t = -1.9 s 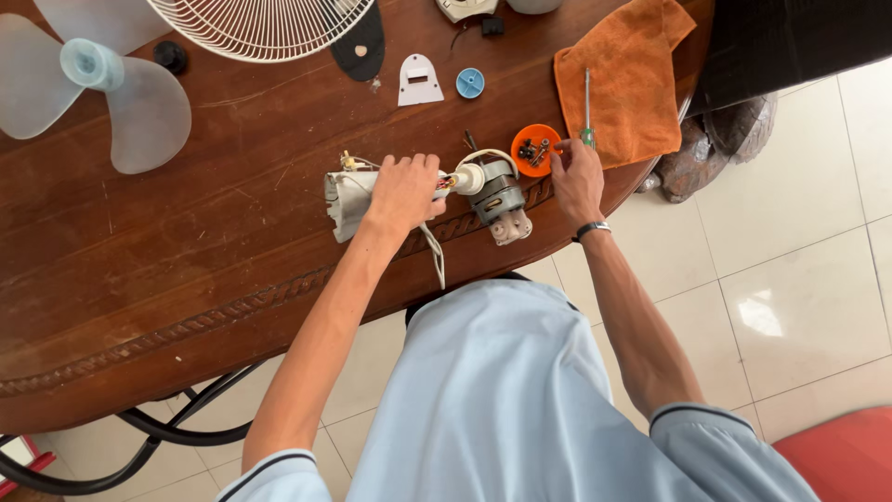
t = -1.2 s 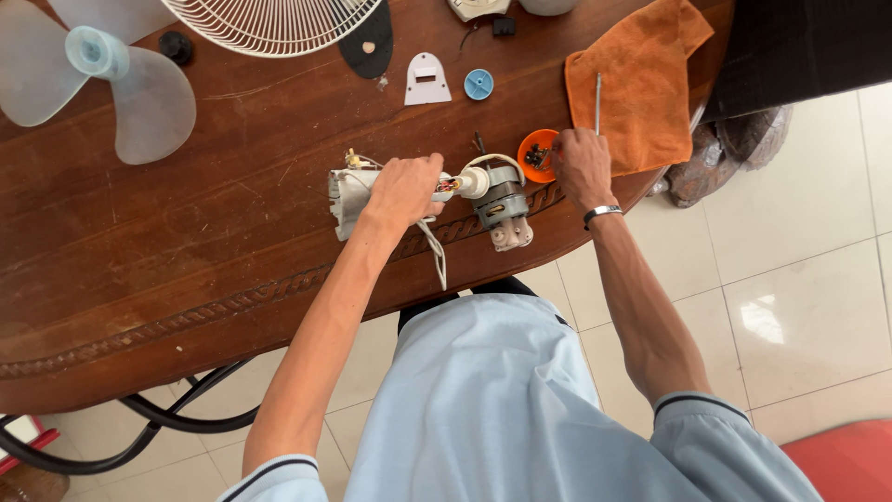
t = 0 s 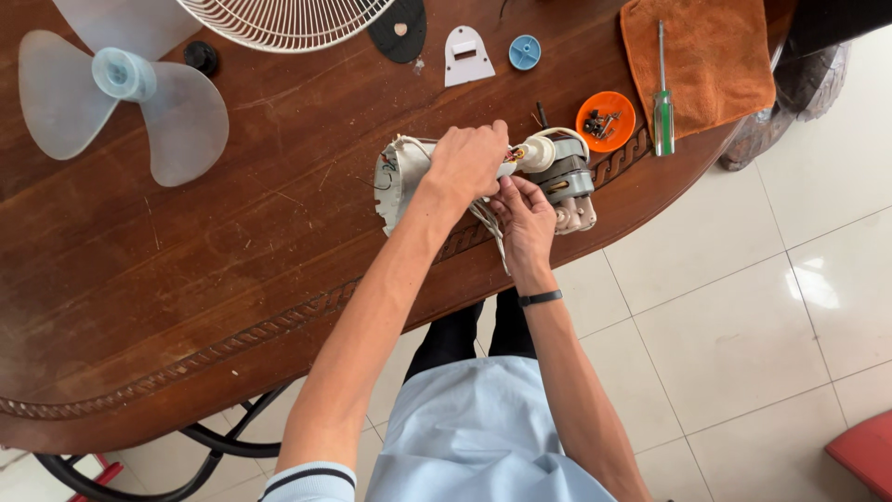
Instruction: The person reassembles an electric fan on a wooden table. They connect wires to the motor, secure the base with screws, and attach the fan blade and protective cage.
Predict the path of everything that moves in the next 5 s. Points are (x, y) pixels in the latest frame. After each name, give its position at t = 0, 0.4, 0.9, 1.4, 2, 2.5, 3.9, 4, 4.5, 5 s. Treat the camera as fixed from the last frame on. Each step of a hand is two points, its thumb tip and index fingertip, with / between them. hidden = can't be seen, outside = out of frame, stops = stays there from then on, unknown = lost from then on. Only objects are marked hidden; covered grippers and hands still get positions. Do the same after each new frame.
green-handled screwdriver: (663, 95) (663, 95) (663, 95) (663, 95) (663, 95) (663, 95) (663, 95) (663, 95) (663, 95) (666, 76)
right hand: (509, 183)/(509, 180) (507, 185)/(508, 181) (504, 184)/(506, 182) (510, 186)/(503, 184) (506, 184)/(501, 182) (511, 182)/(504, 181) (515, 179)/(510, 186) (515, 177)/(512, 183) (609, 184)/(609, 186) (650, 125)/(674, 122)

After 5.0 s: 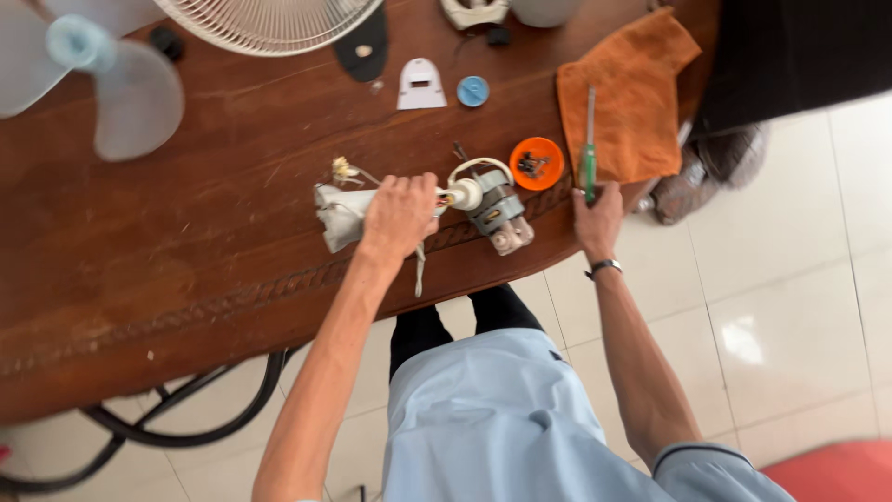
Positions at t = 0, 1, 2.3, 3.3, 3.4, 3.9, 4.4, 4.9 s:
white fan body with attached motor and wiring: (418, 208) (407, 272) (413, 266) (412, 264) stops
green-handled screwdriver: (588, 149) (470, 204) (395, 204) (396, 199) (396, 200) (397, 195) (404, 191) (411, 188)
left hand: (429, 221)/(418, 190) (427, 263)/(423, 259) (428, 261)/(424, 262) (430, 260)/(425, 260) (427, 256)/(423, 257) (429, 254)/(423, 254) stops
right hand: (574, 189)/(595, 190) (494, 171)/(495, 166) (374, 180)/(371, 156) (380, 159)/(365, 158) (376, 170)/(362, 154) (375, 161)/(367, 149) (384, 163)/(373, 144) (398, 162)/(390, 137)

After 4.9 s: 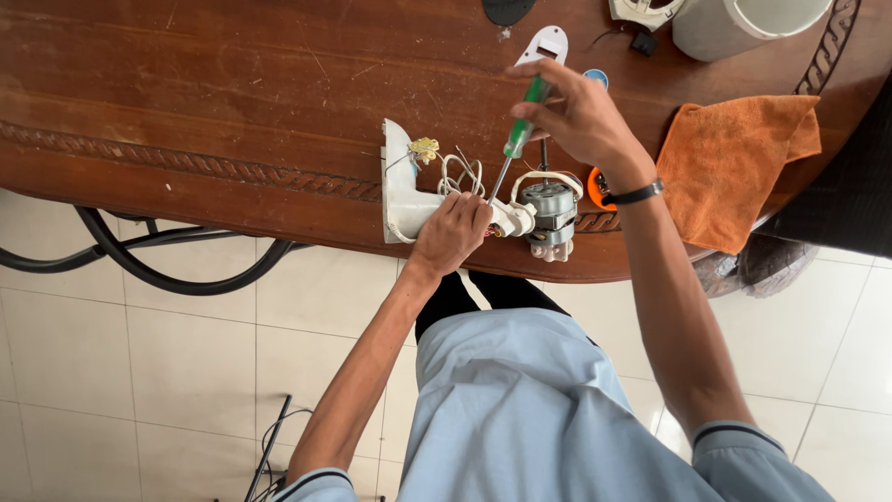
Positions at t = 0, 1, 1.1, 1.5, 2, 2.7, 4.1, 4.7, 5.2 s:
right hand: (517, 109)/(517, 80) (489, 96)/(504, 78) (492, 88)/(499, 75) (495, 93)/(509, 87) (503, 97)/(516, 78) (519, 98)/(528, 88) (498, 92)/(512, 76) (511, 120)/(508, 85) (495, 102)/(522, 63)

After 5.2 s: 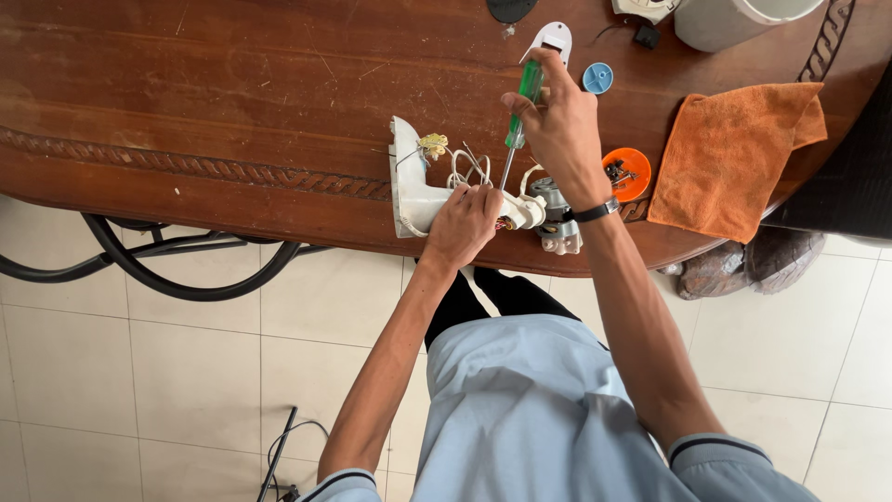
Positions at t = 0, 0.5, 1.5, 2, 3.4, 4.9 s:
white fan body with attached motor and wiring: (474, 208) (474, 210) (479, 212) (460, 220) (446, 217) (419, 212)
green-handled screwdriver: (516, 131) (617, 132) (740, 200) (580, 213) (708, 178) (708, 178)
left hand: (490, 205)/(491, 201) (492, 216)/(496, 192) (482, 240)/(479, 185) (467, 250)/(468, 203) (449, 235)/(465, 196) (444, 190)/(454, 131)
right hand: (506, 98)/(531, 59) (677, 110)/(688, 96) (776, 235)/(764, 236) (614, 221)/(609, 220) (519, 239)/(568, 190) (491, 208)/(539, 172)

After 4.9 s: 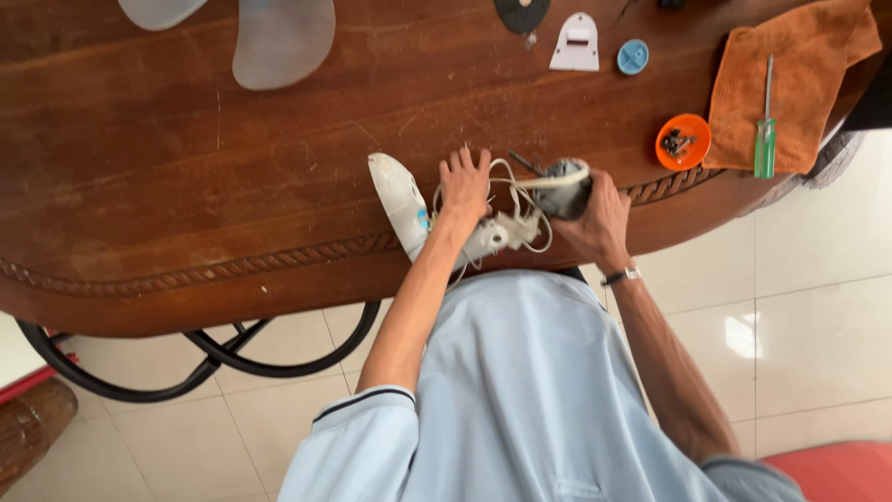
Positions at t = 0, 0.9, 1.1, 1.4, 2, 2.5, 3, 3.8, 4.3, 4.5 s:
white fan body with attached motor and wiring: (474, 238) (459, 220) (457, 211) (456, 191) (459, 170) (470, 153) (472, 158) (474, 165) (481, 165) (481, 168)
left hand: (487, 208)/(482, 151) (492, 137)/(461, 111) (485, 149)/(462, 130) (465, 145)/(456, 124) (482, 191)/(480, 172) (402, 245)/(401, 244) (396, 268)/(399, 229) (439, 173)/(429, 174) (377, 33)/(376, 32) outside
right hand: (546, 216)/(585, 171) (554, 206)/(604, 159) (550, 189)/(606, 141) (551, 175)/(611, 130) (558, 173)/(614, 138) (566, 167)/(623, 134) (566, 172)/(618, 139) (562, 176)/(612, 144) (569, 175)/(618, 143) (570, 179)/(620, 145)

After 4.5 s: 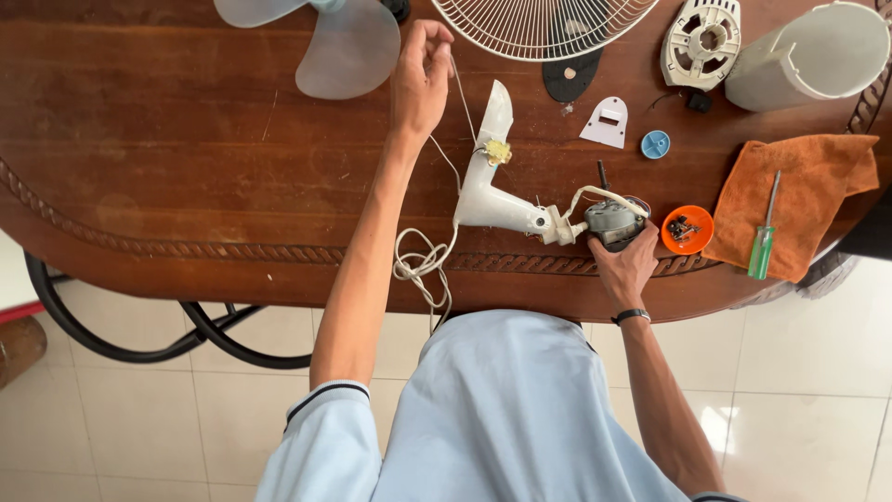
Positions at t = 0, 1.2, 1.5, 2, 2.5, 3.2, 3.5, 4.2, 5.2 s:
white fan body with attached motor and wiring: (510, 211) (498, 204) (498, 217) (497, 232) (506, 217) (570, 231) (627, 243) (742, 258) (720, 257)
left hand: (449, 47)/(453, 44) (432, 72)/(432, 66) (404, 81)/(404, 77) (449, 92)/(452, 88) (443, 134)/(452, 141) (529, 222)/(544, 189) (594, 223)/(604, 176) (753, 208)/(770, 162) (722, 218)/(712, 174)
right hand: (592, 240)/(644, 219) (454, 165)/(513, 118) (458, 184)/(503, 126) (451, 211)/(493, 155) (474, 212)/(520, 146) (573, 270)/(614, 190) (638, 275)/(659, 211) (725, 262)/(771, 249) (756, 268)/(775, 250)

